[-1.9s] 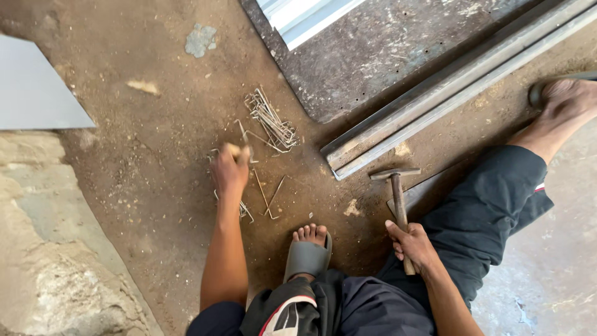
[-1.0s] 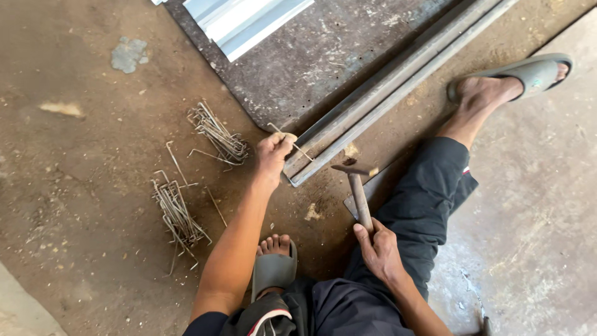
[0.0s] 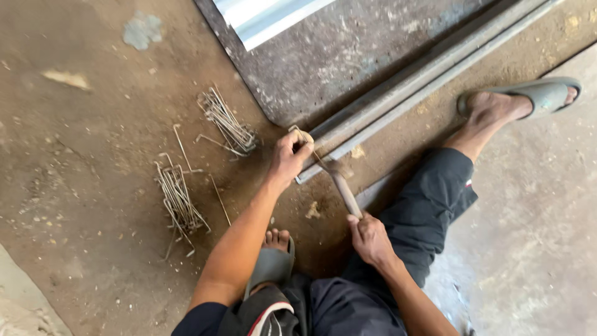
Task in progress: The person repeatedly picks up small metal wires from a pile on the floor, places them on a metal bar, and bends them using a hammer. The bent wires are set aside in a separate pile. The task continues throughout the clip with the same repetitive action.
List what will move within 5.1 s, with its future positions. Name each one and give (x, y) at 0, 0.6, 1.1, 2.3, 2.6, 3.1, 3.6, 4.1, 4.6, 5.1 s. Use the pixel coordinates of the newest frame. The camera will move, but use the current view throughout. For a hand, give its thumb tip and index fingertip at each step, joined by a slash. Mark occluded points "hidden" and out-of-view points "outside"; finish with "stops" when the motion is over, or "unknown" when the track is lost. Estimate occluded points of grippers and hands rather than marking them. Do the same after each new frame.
wooden-handled hammer: (346, 194) (349, 185) (346, 179) (355, 204) (357, 207) (360, 206) (491, 327) (354, 190) (343, 186) (358, 185)
thin bent metal wire: (309, 147) (308, 145) (308, 143) (194, 140) stops
thin bent metal wire: (220, 200) (220, 200) (220, 200) (225, 192) (284, 159) (309, 149) (310, 147) (305, 144) (305, 145) (291, 144)
left hand: (312, 146)/(311, 145) (308, 141)/(307, 140) (309, 142)/(308, 141) (230, 188)/(225, 187) (288, 158)/(285, 145) (309, 143)/(310, 142) (310, 139)/(311, 140) (303, 136)/(305, 138) (305, 138)/(303, 139) (290, 142)/(291, 139)
right hand: (352, 214)/(357, 225) (357, 211)/(358, 214) (354, 207)/(359, 222) (347, 217)/(354, 237) (352, 222)/(354, 244) (363, 228)/(362, 235) (427, 280)/(415, 273) (361, 217)/(361, 225) (352, 212)/(356, 222) (362, 214)/(360, 233)

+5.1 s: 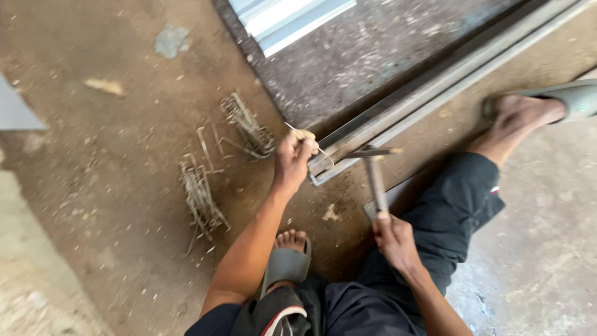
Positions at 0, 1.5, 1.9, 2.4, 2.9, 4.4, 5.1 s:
wooden-handled hammer: (377, 185) (371, 207) (371, 206) (377, 206) (437, 218) (358, 194) (374, 206)
thin bent metal wire: hidden (202, 196) (235, 196) (327, 153) (327, 154) (323, 148) hidden
left hand: (310, 141)/(311, 138) (210, 196)/(200, 202) (228, 187)/(227, 185) (326, 143)/(328, 141) (326, 142)/(328, 141) (323, 137)/(324, 139) (214, 171)/(204, 174)
right hand: (381, 214)/(378, 233) (360, 225)/(369, 242) (366, 218)/(367, 238) (378, 234)/(380, 246) (415, 248)/(406, 254) (372, 215)/(376, 224) (368, 225)/(371, 244)

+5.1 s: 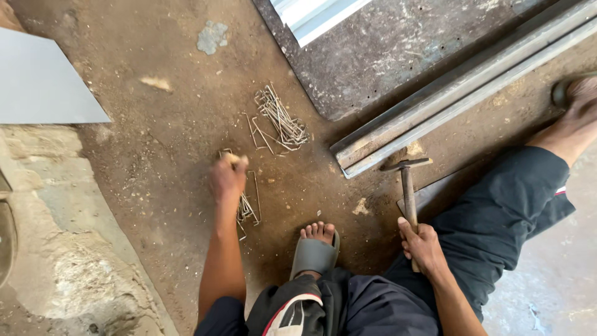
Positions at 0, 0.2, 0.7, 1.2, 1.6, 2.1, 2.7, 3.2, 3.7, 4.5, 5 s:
wooden-handled hammer: (409, 199) (410, 199) (413, 199) (406, 199) outside (403, 184) (404, 192) (392, 183) (403, 201) (403, 206) (403, 208)
thin bent metal wire: hidden (253, 188) (321, 151) (359, 141) (361, 141) (356, 137) (358, 140) (359, 141) hidden hidden hidden
left hand: (247, 158)/(238, 161) (260, 188)/(250, 190) (316, 147)/(316, 134) (356, 132)/(358, 131) (357, 131)/(359, 131) (351, 126)/(353, 126) (353, 125)/(353, 128) (355, 128)/(355, 130) (246, 129)/(233, 123) (243, 195)/(237, 197) (255, 193)/(245, 184)
right hand: (401, 219)/(404, 240) (400, 218)/(404, 238) (403, 217)/(407, 237) (403, 217)/(406, 229) (434, 256)/(428, 261) (411, 213)/(411, 229) (411, 209)/(409, 212) (406, 209)/(408, 216) (402, 218)/(402, 241) (392, 222)/(401, 245) (392, 225)/(401, 247)

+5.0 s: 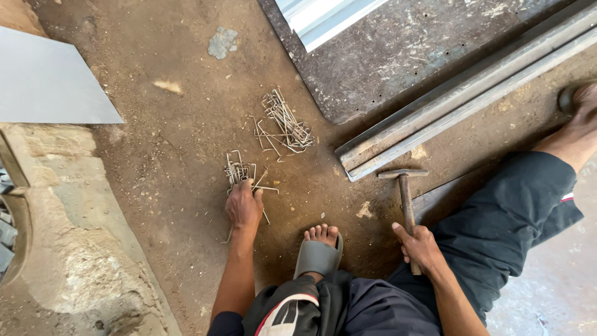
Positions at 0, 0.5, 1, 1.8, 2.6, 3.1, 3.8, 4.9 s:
wooden-handled hammer: (407, 207) (405, 205) (418, 207) (519, 333) (393, 186) (389, 183) (411, 206) (406, 207)
thin bent metal wire: (248, 187) (258, 185) (362, 142) (362, 144) (358, 139) (357, 140) hidden hidden
thin bent metal wire: hidden hidden hidden hidden hidden hidden (247, 170) (362, 150)
left hand: (260, 190)/(250, 181) (257, 180)/(250, 170) (361, 133)/(363, 135) (358, 136)/(361, 137) (354, 131)/(355, 135) (355, 132)/(356, 132) (259, 177)/(255, 174) (359, 146)/(362, 142)
right hand: (395, 225)/(405, 247) (397, 218)/(401, 241) (410, 234)/(418, 241) (436, 268)/(433, 257) (403, 216)/(407, 225) (400, 210)/(406, 222) (399, 221)/(404, 241) (407, 230)/(408, 237)

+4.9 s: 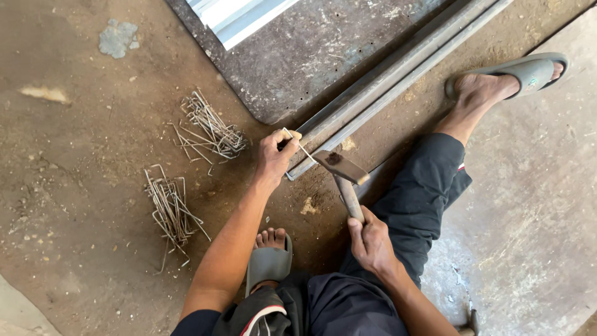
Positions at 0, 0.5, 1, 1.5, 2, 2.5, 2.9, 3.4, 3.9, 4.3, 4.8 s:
wooden-handled hammer: (348, 195) (463, 307) (341, 188) (336, 183) (349, 173) (349, 192) (349, 193) (350, 196) (352, 195) (354, 190) (449, 212)
thin bent metal wire: (300, 147) (300, 145) (295, 145) (296, 143) (290, 141) hidden hidden hidden hidden hidden hidden
thin bent metal wire: hidden hidden hidden hidden hidden hidden (160, 207) (144, 217) (277, 146) (300, 142) (298, 141)
left hand: (296, 143)/(299, 139) (296, 140)/(297, 142) (293, 136)/(293, 137) (293, 135)/(291, 135) (288, 137)/(289, 137) (173, 176)/(154, 175) (176, 209)/(166, 212) (155, 223)/(150, 223) (277, 142)/(279, 140) (297, 134)/(297, 132) (293, 134)/(294, 133)
right hand: (352, 216)/(354, 222) (400, 269)/(392, 255) (351, 212)/(356, 224) (346, 204)/(350, 214) (358, 202)/(357, 221) (346, 206)/(351, 226) (341, 210)/(350, 229) (342, 214)/(353, 233) (352, 210)/(352, 230) (360, 218)/(362, 222) (403, 243)/(392, 241)

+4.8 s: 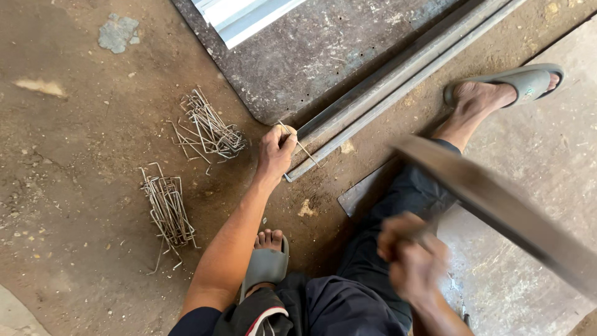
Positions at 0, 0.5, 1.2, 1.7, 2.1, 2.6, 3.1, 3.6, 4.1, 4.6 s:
wooden-handled hammer: (443, 217) (358, 191) (341, 188) (348, 193) (347, 193) (347, 194) (346, 196) (345, 196) (359, 202) (354, 187)
thin bent metal wire: hidden hidden hidden hidden (172, 202) (175, 209) (175, 214) (191, 202) (297, 148) (297, 147)
left hand: (294, 136)/(295, 136) (290, 132)/(290, 134) (291, 131)/(289, 131) (207, 127)/(199, 123) (187, 208)/(174, 212) (186, 212)/(178, 218) (189, 221)/(178, 224) (198, 202)/(191, 192) (296, 139)/(296, 139) (295, 140)/(295, 138)
right hand: (398, 245)/(388, 244) (360, 220)/(357, 234) (346, 201)/(347, 207) (351, 209)/(350, 230) (340, 207)/(346, 224) (339, 211)/(345, 229) (337, 213)/(344, 230) (338, 211)/(342, 230) (352, 225)/(356, 231) (354, 214)/(354, 225)

